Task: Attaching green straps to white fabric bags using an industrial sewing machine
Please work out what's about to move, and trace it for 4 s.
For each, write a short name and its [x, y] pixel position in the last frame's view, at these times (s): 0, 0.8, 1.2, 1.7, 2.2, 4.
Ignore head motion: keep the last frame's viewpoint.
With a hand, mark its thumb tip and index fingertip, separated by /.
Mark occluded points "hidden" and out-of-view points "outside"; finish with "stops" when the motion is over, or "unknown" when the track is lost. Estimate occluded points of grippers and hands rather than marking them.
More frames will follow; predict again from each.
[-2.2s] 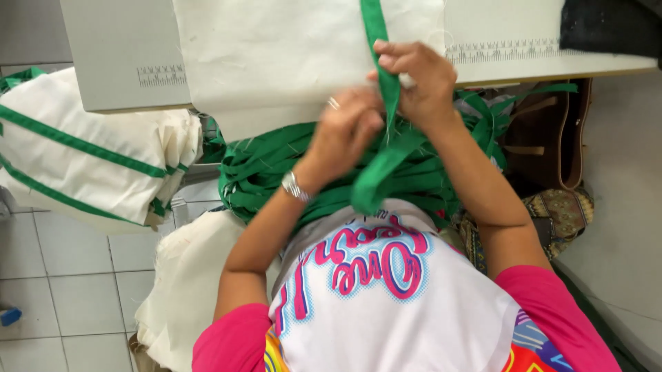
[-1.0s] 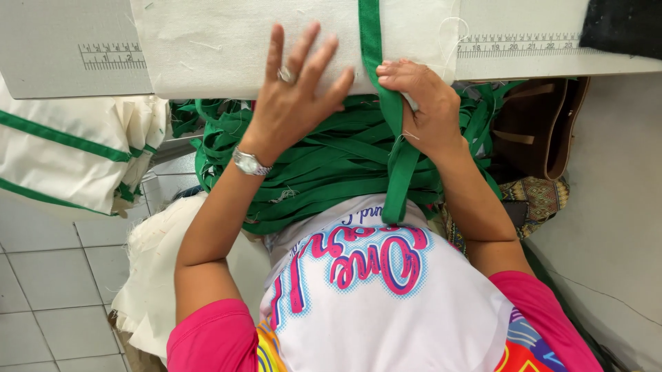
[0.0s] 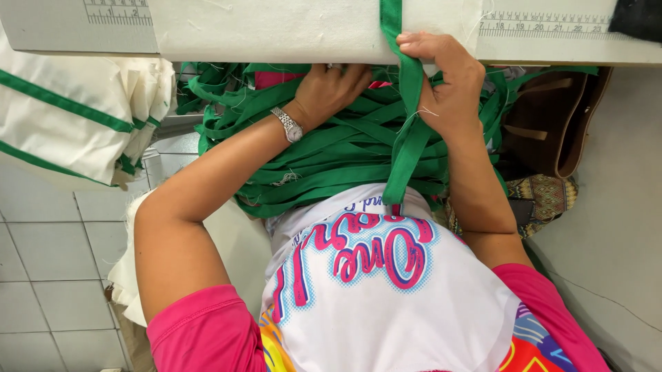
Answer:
white fabric bag panel: [310, 29] [314, 36] [312, 46] [308, 52] outside outside
long green strap: [410, 83] [401, 93] [390, 93] [380, 97] [385, 79] outside
left hand: [362, 67]/[361, 64] [349, 72]/[343, 64] [347, 84]/[332, 60] [355, 101]/[350, 85] [363, 110]/[354, 105] outside
right hand: [405, 56]/[403, 50] [408, 63]/[394, 61] [395, 71]/[383, 70] [384, 89]/[377, 82] [387, 89]/[377, 80] outside

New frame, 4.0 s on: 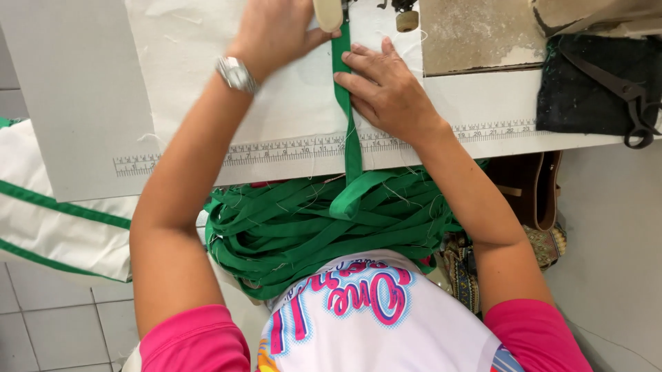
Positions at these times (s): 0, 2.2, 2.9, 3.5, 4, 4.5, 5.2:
white fabric bag panel: [264, 67] [269, 69] [270, 55] [269, 55] [263, 53] [258, 39] [238, 23]
long green strap: [350, 119] [340, 137] [351, 132] [353, 132] [348, 129] [347, 118] [339, 114]
left hand: [338, 27]/[325, 6] [345, 98]/[347, 99] [345, 111]/[342, 100] [355, 100]/[348, 95] [349, 101]/[342, 82] [348, 66]/[339, 47] [336, 28]/[323, 9]
right hand: [349, 92]/[339, 80] [639, 64]/[644, 56] [351, 75]/[347, 81] outside [424, 111]/[427, 86] [356, 111]/[352, 87] [346, 102]/[338, 64]

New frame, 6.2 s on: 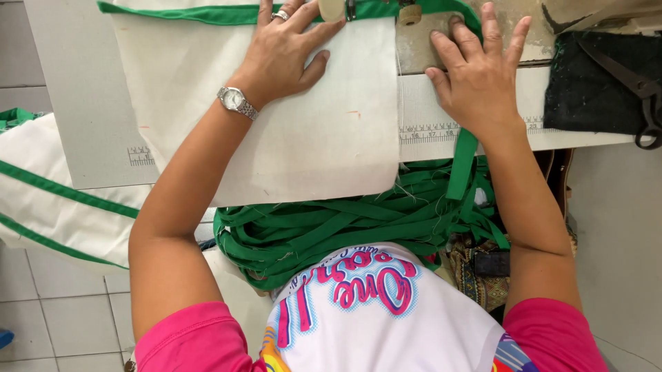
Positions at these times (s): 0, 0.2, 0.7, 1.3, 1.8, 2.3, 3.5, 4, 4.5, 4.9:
white fabric bag panel: [279, 103] [280, 108] [280, 103] [321, 109] [427, 82] [407, 74] [401, 29] [407, 3] [295, 20] [225, 30]
long green strap: [440, 6] [434, 4] outside outside [370, 93] [353, 91] [349, 44] [354, 22] [318, 13] [294, 7]
left hand: [326, 51]/[340, 21] [326, 48]/[339, 18] [327, 46]/[332, 8] [304, 53]/[305, 27] [366, 126]/[366, 87] [344, 104]/[350, 57] [343, 81]/[356, 78] [337, 28]/[344, 26] unknown
right hand: [427, 67]/[435, 37] [433, 75]/[443, 44] [542, 44]/[542, 36] [585, 82]/[595, 61] [390, 125]/[384, 106] [355, 155]/[358, 128] [363, 95]/[364, 77] [368, 37]/[364, 20] [380, 69]/[375, 41] [422, 146]/[418, 131]

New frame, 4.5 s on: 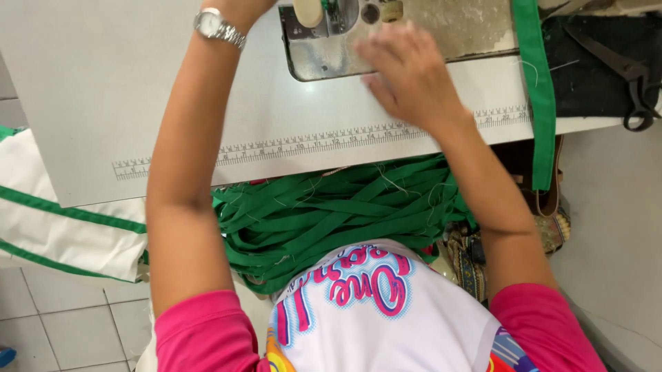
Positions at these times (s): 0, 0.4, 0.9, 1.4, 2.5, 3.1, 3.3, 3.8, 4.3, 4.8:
white fabric bag panel: [274, 29] [202, 42] [233, 109] [301, 137] [347, 143] [355, 205] [355, 205] [350, 163] [339, 143] [338, 132]
long green strap: [297, 20] [272, 14] [302, 108] [349, 136] hidden [362, 215] [347, 228] [346, 248] [335, 234] [355, 214]
right hand: [365, 77]/[357, 49] [411, 153]/[406, 138] [364, 181]/[366, 150] [375, 195]/[416, 130] [466, 138]/[461, 107] [417, 292]/[395, 287] [421, 307]/[411, 281] [374, 313]/[368, 271] [364, 272]/[354, 240] [367, 149]/[360, 108]

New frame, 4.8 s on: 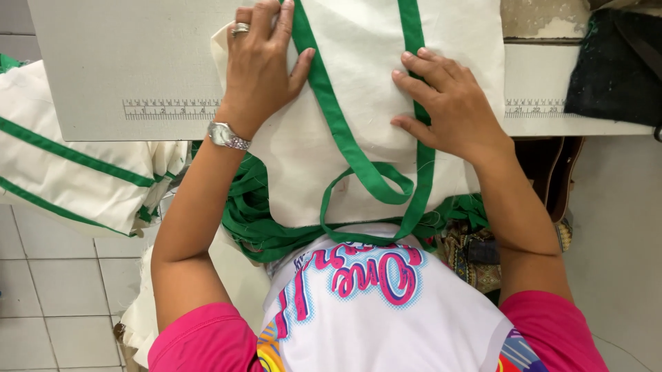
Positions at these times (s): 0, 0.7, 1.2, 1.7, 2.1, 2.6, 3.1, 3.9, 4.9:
white fabric bag panel: [367, 98] [385, 101] [387, 97] [406, 92] [406, 87] [411, 77] [408, 77] [410, 82] [405, 68]
long green strap: [372, 186] [369, 192] [356, 198] [369, 189] [374, 179] [374, 180] [378, 181] [375, 173] [369, 171]
left hand: [311, 50]/[288, 2] [336, 56]/[330, 4] [330, 72]/[321, 21] [358, 51]/outside [371, 26]/outside [367, 39]/outside [367, 30]/outside [372, 19]/outside [365, 12]/outside

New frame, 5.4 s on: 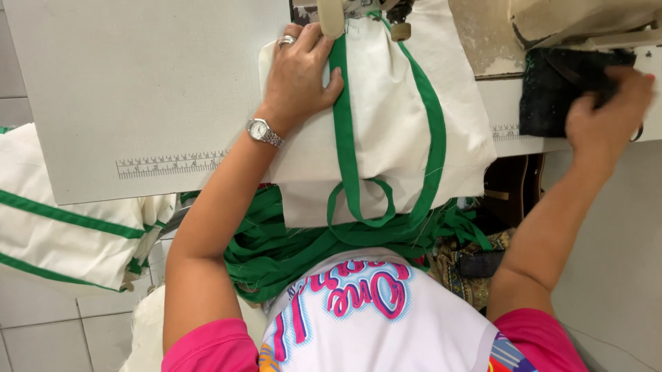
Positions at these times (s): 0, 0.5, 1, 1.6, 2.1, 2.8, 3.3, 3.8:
white fabric bag panel: [381, 114] [386, 113] [384, 119] [392, 160] [392, 188] [382, 188] [387, 180] [394, 151]
long green strap: [355, 207] [359, 204] [358, 208] [362, 213] [393, 226] [360, 223] [375, 224] [374, 221]
dark metal scissors: [602, 89] [483, 76] [485, 62] [587, 160] stops
left hand: [337, 68]/[336, 27] [341, 61]/[339, 39] [330, 58]/[337, 38] [347, 171]/[358, 155] [376, 300]/[377, 301] [341, 187]/[341, 185] [359, 202]/[365, 189] [358, 192]/[363, 183]
right hand: [589, 91]/[613, 64] [455, 68]/[472, 64] [451, 33]/[459, 46] [416, 180]/[407, 174] [396, 242]/[384, 232] [380, 200]/[376, 182] [388, 196]/[378, 183] [374, 190]/[360, 179]

